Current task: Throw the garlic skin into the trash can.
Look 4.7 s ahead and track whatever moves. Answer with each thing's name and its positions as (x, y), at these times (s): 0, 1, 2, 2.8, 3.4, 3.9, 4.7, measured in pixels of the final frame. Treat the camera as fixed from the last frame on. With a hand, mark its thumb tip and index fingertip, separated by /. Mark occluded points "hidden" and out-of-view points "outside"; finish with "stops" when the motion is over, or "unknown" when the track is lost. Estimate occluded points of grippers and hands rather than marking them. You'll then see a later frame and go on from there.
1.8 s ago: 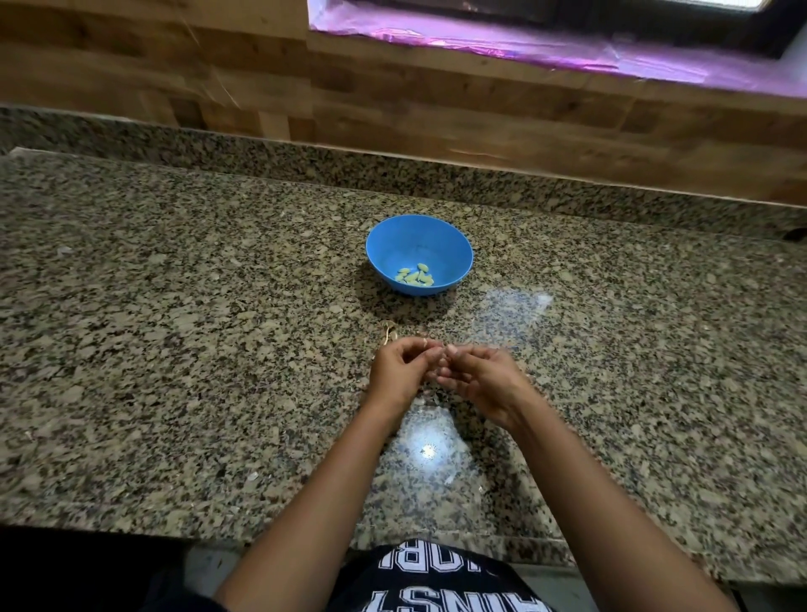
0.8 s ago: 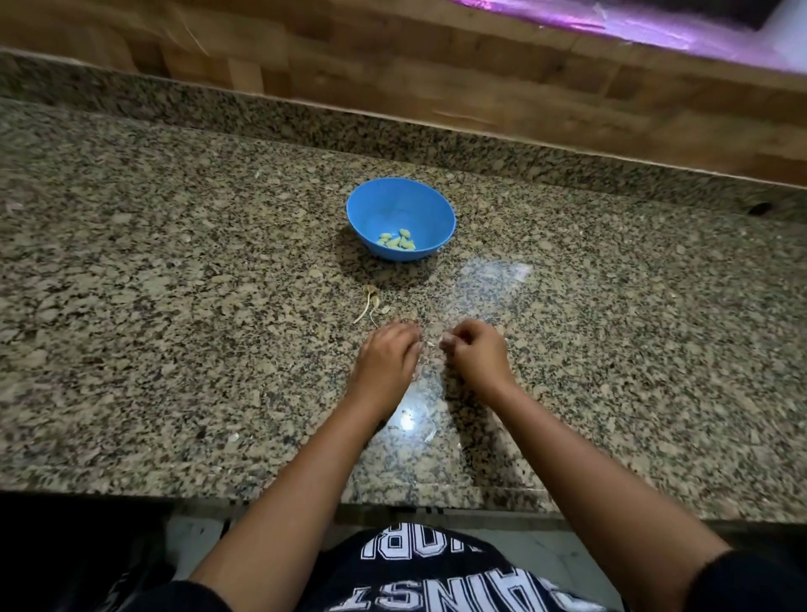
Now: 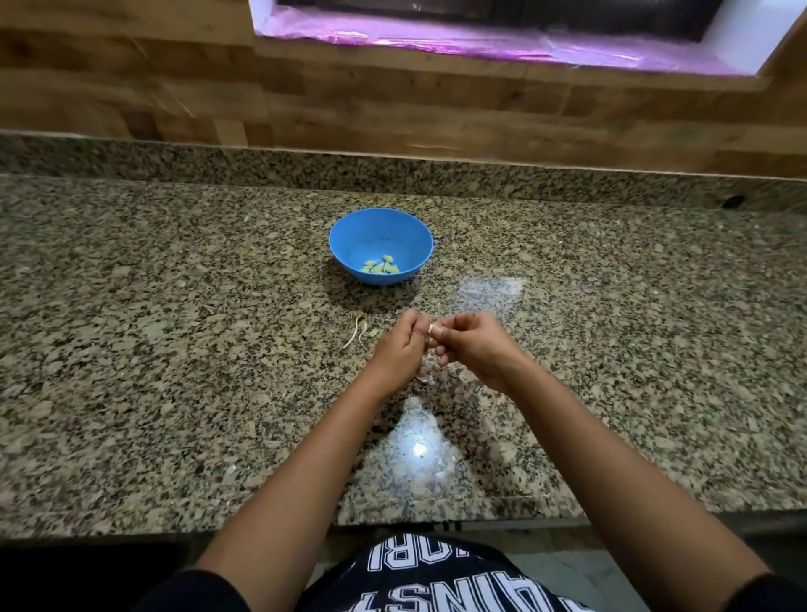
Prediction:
garlic clove: (430, 329) (427, 342) (419, 340) (430, 340) (434, 335) (435, 324) (409, 299)
papery garlic skin scraps: hidden hidden hidden (426, 376) (426, 376) (426, 376) (449, 311)
left hand: (428, 315)/(430, 336) (420, 329)/(425, 347) (415, 333)/(422, 349) (425, 342)/(427, 347) (434, 338)/(432, 333) (429, 326)/(433, 321) (425, 315)/(416, 305)
right hand: (433, 332)/(430, 338) (428, 347)/(424, 357) (426, 348)/(420, 355) (435, 346)/(435, 349) (437, 339)/(439, 333) (439, 329)/(453, 317) (452, 310)/(464, 301)

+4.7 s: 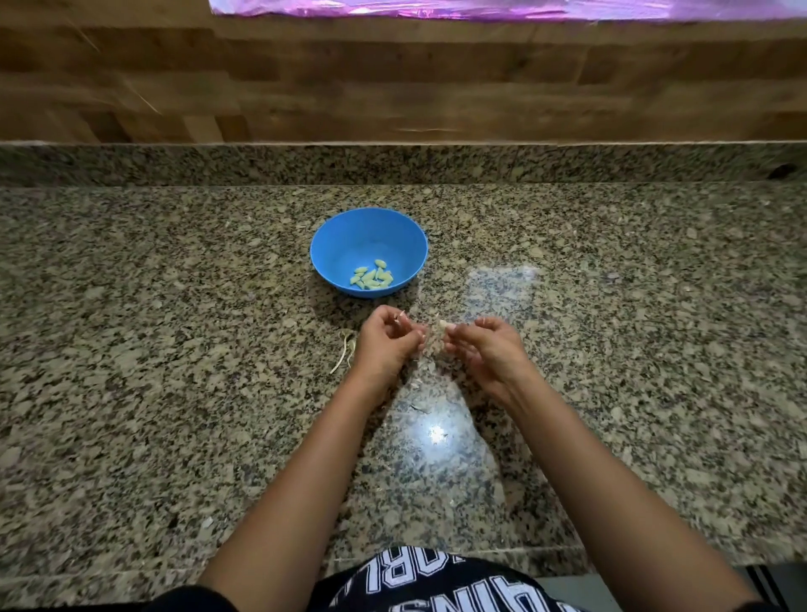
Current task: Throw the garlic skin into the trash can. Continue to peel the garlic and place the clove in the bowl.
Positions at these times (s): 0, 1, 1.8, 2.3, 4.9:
papery garlic skin scraps: (446, 327) hidden (475, 381) (492, 399) hidden
left hand: (419, 333)/(408, 324) (365, 390)/(363, 364) (459, 403)/(429, 352) (459, 402)/(463, 406) unknown
right hand: (449, 328)/(464, 315) (378, 381)/(405, 331) (479, 388)/(472, 378) (490, 410)/(491, 401) outside

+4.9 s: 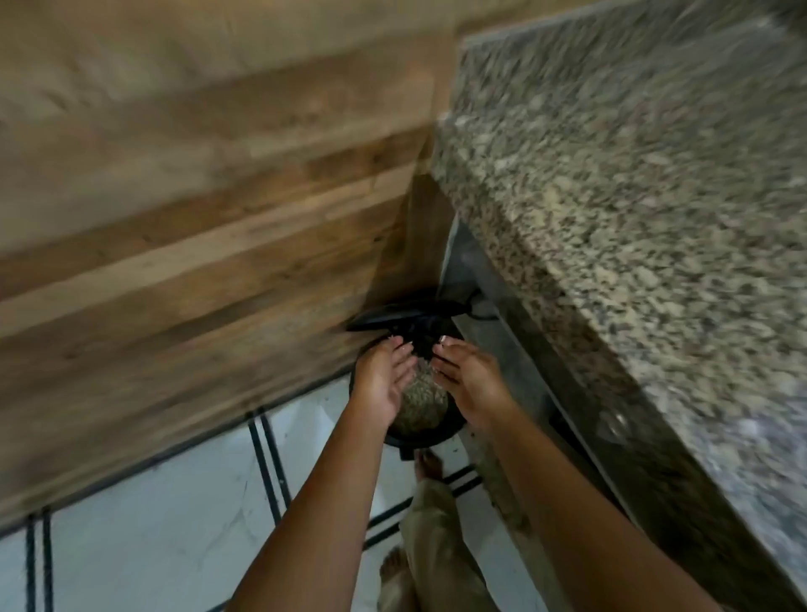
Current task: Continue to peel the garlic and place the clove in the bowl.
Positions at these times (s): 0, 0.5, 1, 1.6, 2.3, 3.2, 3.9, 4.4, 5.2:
right hand: (440, 346)/(436, 339) outside unknown

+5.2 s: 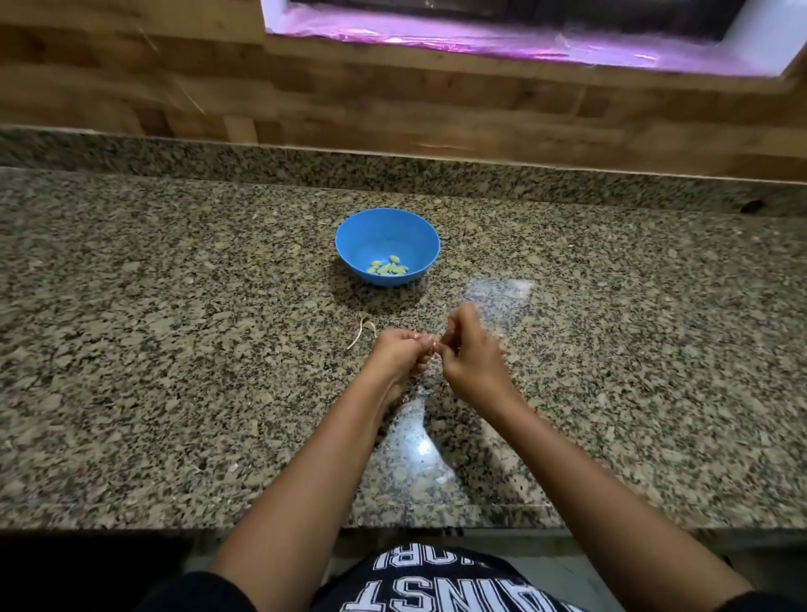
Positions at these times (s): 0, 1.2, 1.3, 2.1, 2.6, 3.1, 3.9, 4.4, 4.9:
garlic clove: (436, 343) (422, 341) (421, 340) (439, 341) (437, 344) (435, 340) (437, 331) (437, 325) (419, 316)
left hand: (431, 340)/(433, 346) (417, 343)/(414, 331) (415, 343)/(408, 330) (425, 345)/(423, 334) (433, 344)/(432, 339) (433, 338)/(427, 332) (434, 328)/(431, 330) (434, 322)/(432, 329) (424, 318)/(423, 323)
right hand: (444, 348)/(447, 334) (441, 349)/(432, 346) (437, 351)/(430, 355) (439, 343)/(430, 344) (441, 342)/(434, 343) (440, 344)/(435, 339) (436, 333)/(435, 333) (438, 328)/(432, 328) (448, 309)/(449, 313)

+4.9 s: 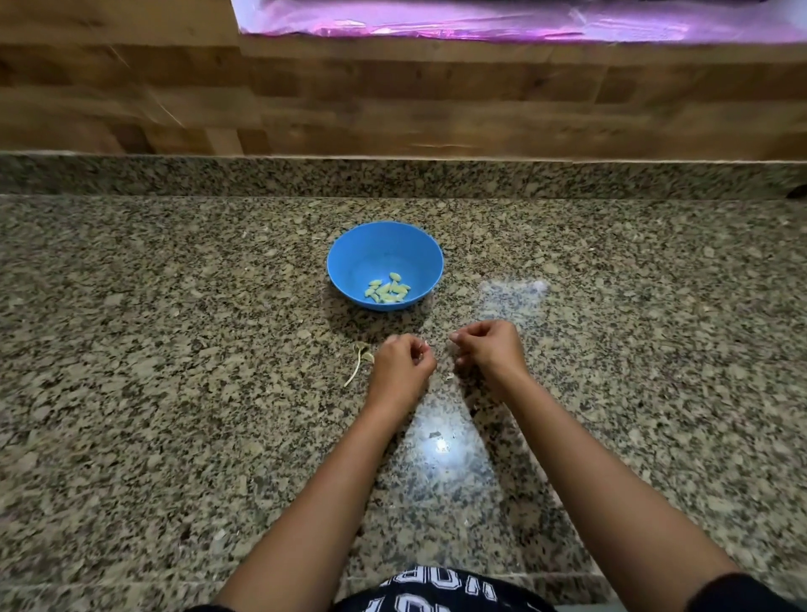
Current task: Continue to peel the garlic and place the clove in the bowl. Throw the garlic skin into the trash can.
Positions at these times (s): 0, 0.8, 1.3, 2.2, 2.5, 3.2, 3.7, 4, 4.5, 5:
papery garlic skin scraps: (453, 337) (442, 381) (273, 453) outside hidden hidden hidden hidden hidden hidden
left hand: (428, 347)/(427, 352) (407, 386)/(407, 389) (262, 460)/(255, 468) outside unknown
right hand: (455, 335)/(456, 340) (444, 398)/(430, 387) (281, 451)/(268, 447) outside outside outside outside outside (423, 350)/(412, 337) (497, 313)/(486, 307)

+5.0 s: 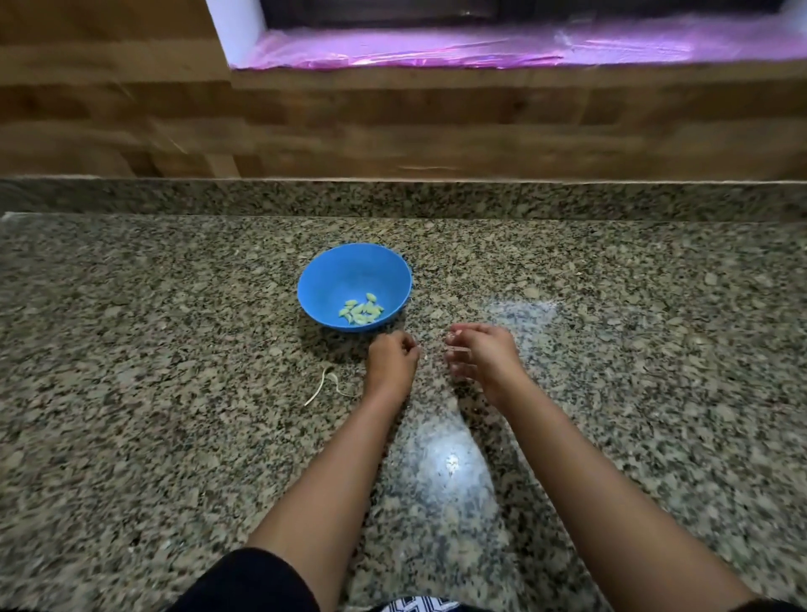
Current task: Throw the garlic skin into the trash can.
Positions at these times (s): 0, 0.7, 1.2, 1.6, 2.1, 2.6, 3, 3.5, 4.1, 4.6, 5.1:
garlic clove: hidden hidden (349, 376) (377, 382) (379, 385) (380, 388) (373, 399) (379, 388) (382, 398) (372, 392) (379, 398)
thin dry garlic stalk: (320, 385) (320, 385) (335, 373) (297, 375) stops
left hand: (419, 348)/(414, 347) (316, 346)/(317, 337) (340, 372)/(341, 366) (354, 377)/(356, 365) (366, 401)/(370, 384) (373, 384)/(375, 386) (378, 397)/(373, 393) (377, 380)/(374, 384) (369, 393)/(374, 386) (374, 391)/(369, 390) (380, 395)/(376, 392)
right hand: (461, 338)/(450, 332) (395, 332)/(396, 340) (347, 371)/(349, 368) (372, 379)/(373, 379) (402, 403)/(394, 403) (385, 398)/(393, 382) (370, 401)/(370, 403) (376, 395)/(376, 402) (383, 401)/(381, 400) (377, 396)/(369, 398) (383, 397)/(375, 400)

